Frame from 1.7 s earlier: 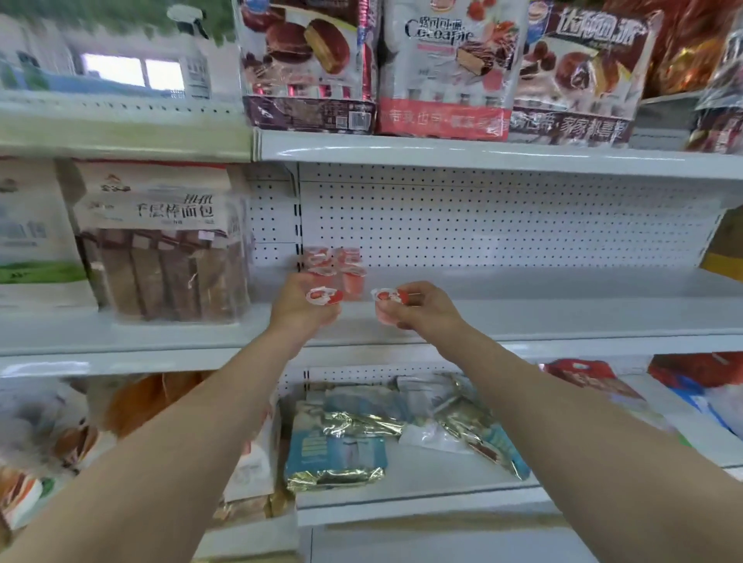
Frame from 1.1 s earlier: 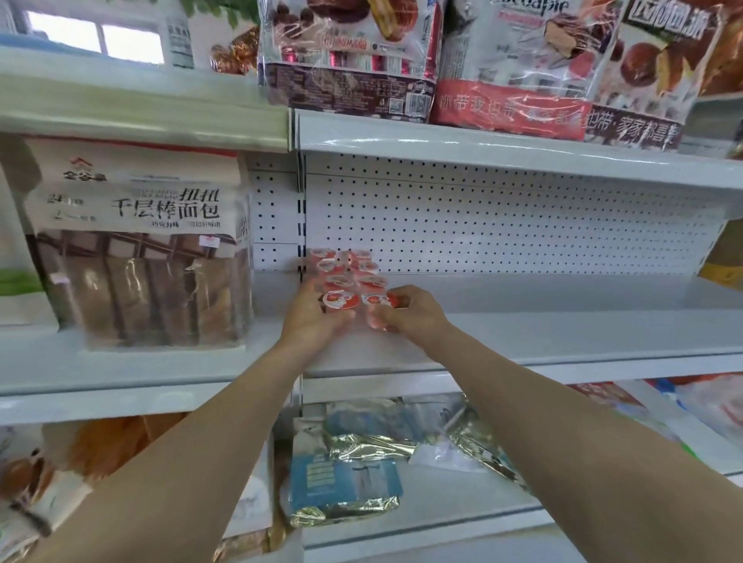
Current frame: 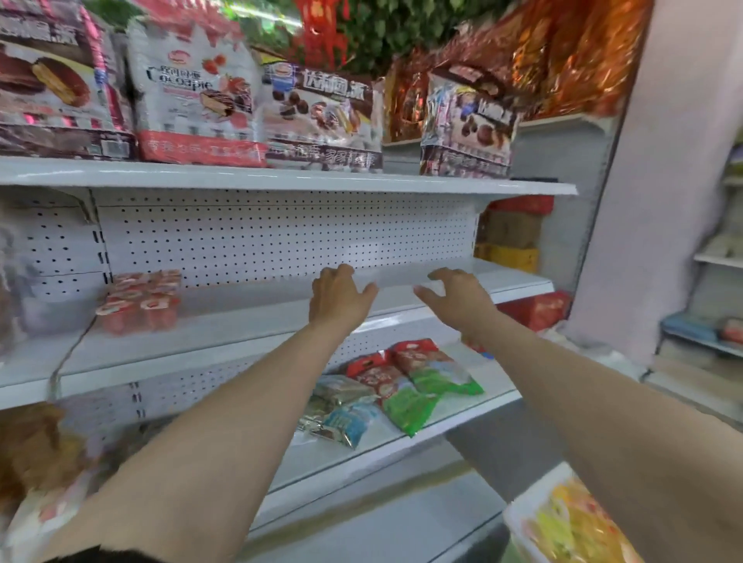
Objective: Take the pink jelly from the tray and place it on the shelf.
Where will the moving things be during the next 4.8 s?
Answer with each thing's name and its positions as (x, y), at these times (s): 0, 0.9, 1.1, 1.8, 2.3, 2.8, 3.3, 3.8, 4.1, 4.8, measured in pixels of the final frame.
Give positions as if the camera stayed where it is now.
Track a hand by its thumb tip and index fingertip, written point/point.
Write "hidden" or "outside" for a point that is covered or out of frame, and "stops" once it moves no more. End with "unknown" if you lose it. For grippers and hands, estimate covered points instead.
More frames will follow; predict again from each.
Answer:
pink jelly cup: hidden hidden hidden hidden outside outside (590, 520) (562, 438) (457, 362) (82, 324)
pink jelly cup: hidden hidden hidden outside outside outside (638, 548) (619, 449) (519, 367) (149, 321)
left hand: (375, 280)/(351, 269) (620, 409)/(592, 398) (621, 441)/(595, 434) (580, 560)/(563, 554) outside outside (603, 522)/(594, 509) (567, 419)/(557, 422) (467, 344)/(449, 345) (112, 328)/(87, 310)
right hand: (414, 286)/(430, 277) (678, 416)/(690, 413) (664, 448)/(678, 451) outside outside outside (628, 538)/(644, 553) (601, 455)/(615, 456) (500, 364)/(507, 363) (148, 323)/(179, 309)

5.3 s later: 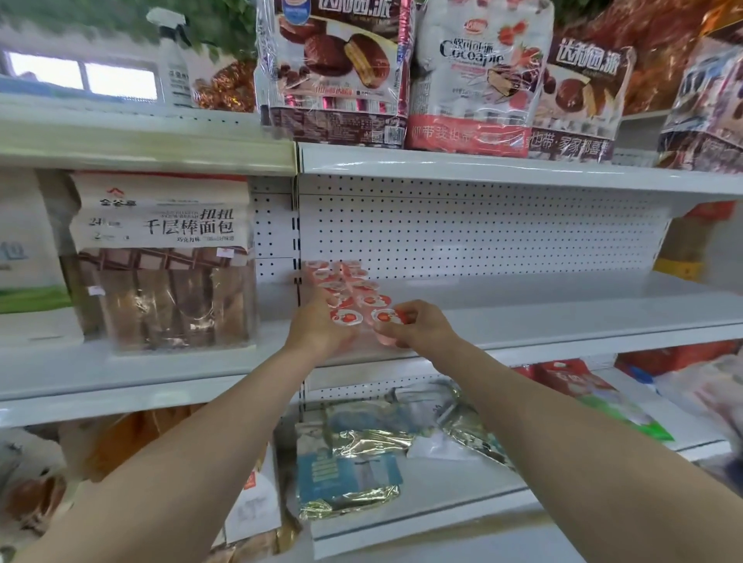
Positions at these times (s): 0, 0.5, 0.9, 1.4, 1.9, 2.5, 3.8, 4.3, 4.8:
pink jelly cup: (346, 322) (349, 319) (359, 330) hidden hidden hidden hidden hidden hidden
left hand: (360, 326)/(338, 305) (367, 326)/(329, 289) (486, 303)/(448, 265) outside outside outside outside outside outside
right hand: (373, 327)/(391, 316) (383, 329)/(406, 304) (534, 315)/(552, 282) outside outside outside outside outside outside

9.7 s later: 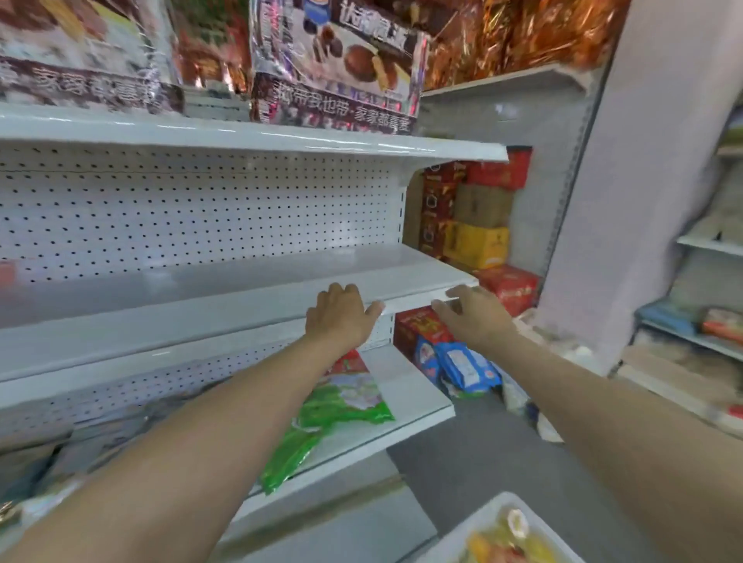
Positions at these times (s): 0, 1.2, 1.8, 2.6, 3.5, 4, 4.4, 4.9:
pink jelly cup: hidden (506, 544) (494, 554) (509, 521) (206, 280) outside outside outside
pink jelly cup: hidden outside outside (554, 527) (266, 273) (21, 268) outside outside
left hand: (381, 299)/(354, 296) (515, 558)/(506, 535) outside/(492, 544) (525, 526)/(504, 499) (225, 262)/(210, 265) outside outside outside
right hand: (431, 299)/(446, 297) outside outside (544, 531)/(554, 524) (251, 271)/(269, 257) (4, 274)/(40, 266) outside outside

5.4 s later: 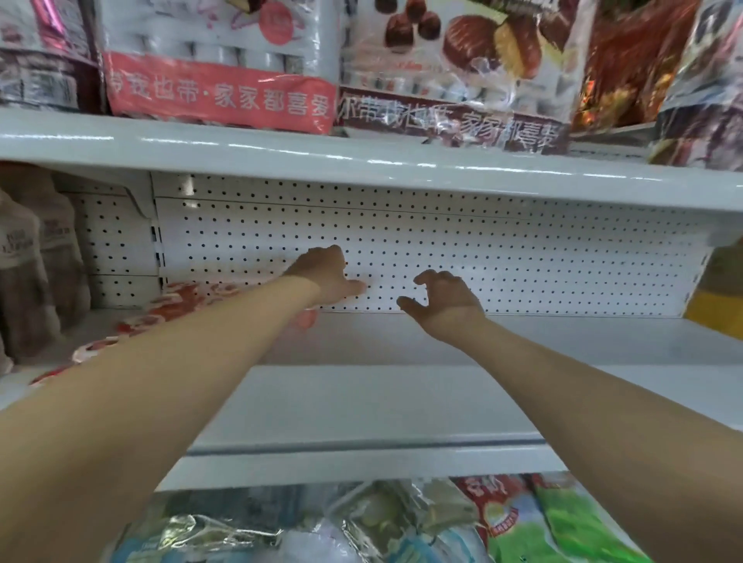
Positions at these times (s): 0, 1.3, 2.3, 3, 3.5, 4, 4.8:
left hand: (366, 285)/(339, 269) outside outside outside outside outside outside
right hand: (400, 296)/(417, 277) outside outside outside outside outside outside

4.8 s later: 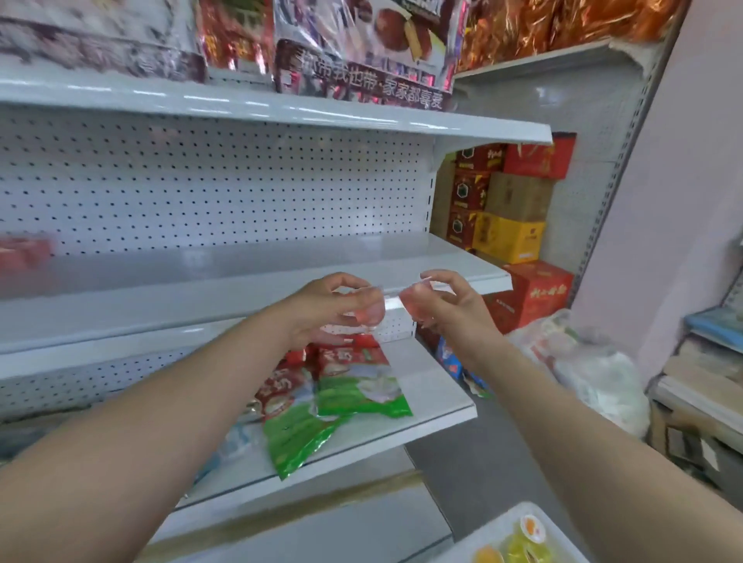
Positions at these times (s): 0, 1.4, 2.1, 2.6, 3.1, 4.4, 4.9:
pink jelly cup: (368, 306) outside outside outside hidden hidden hidden
pink jelly cup: (418, 301) outside outside outside hidden hidden hidden
left hand: (382, 294)/(372, 290) outside outside (168, 209)/(150, 201) (431, 277)/(408, 271) outside outside
right hand: (411, 293)/(419, 284) outside (26, 252)/(55, 217) (203, 213)/(234, 201) (476, 281)/(494, 269) outside outside

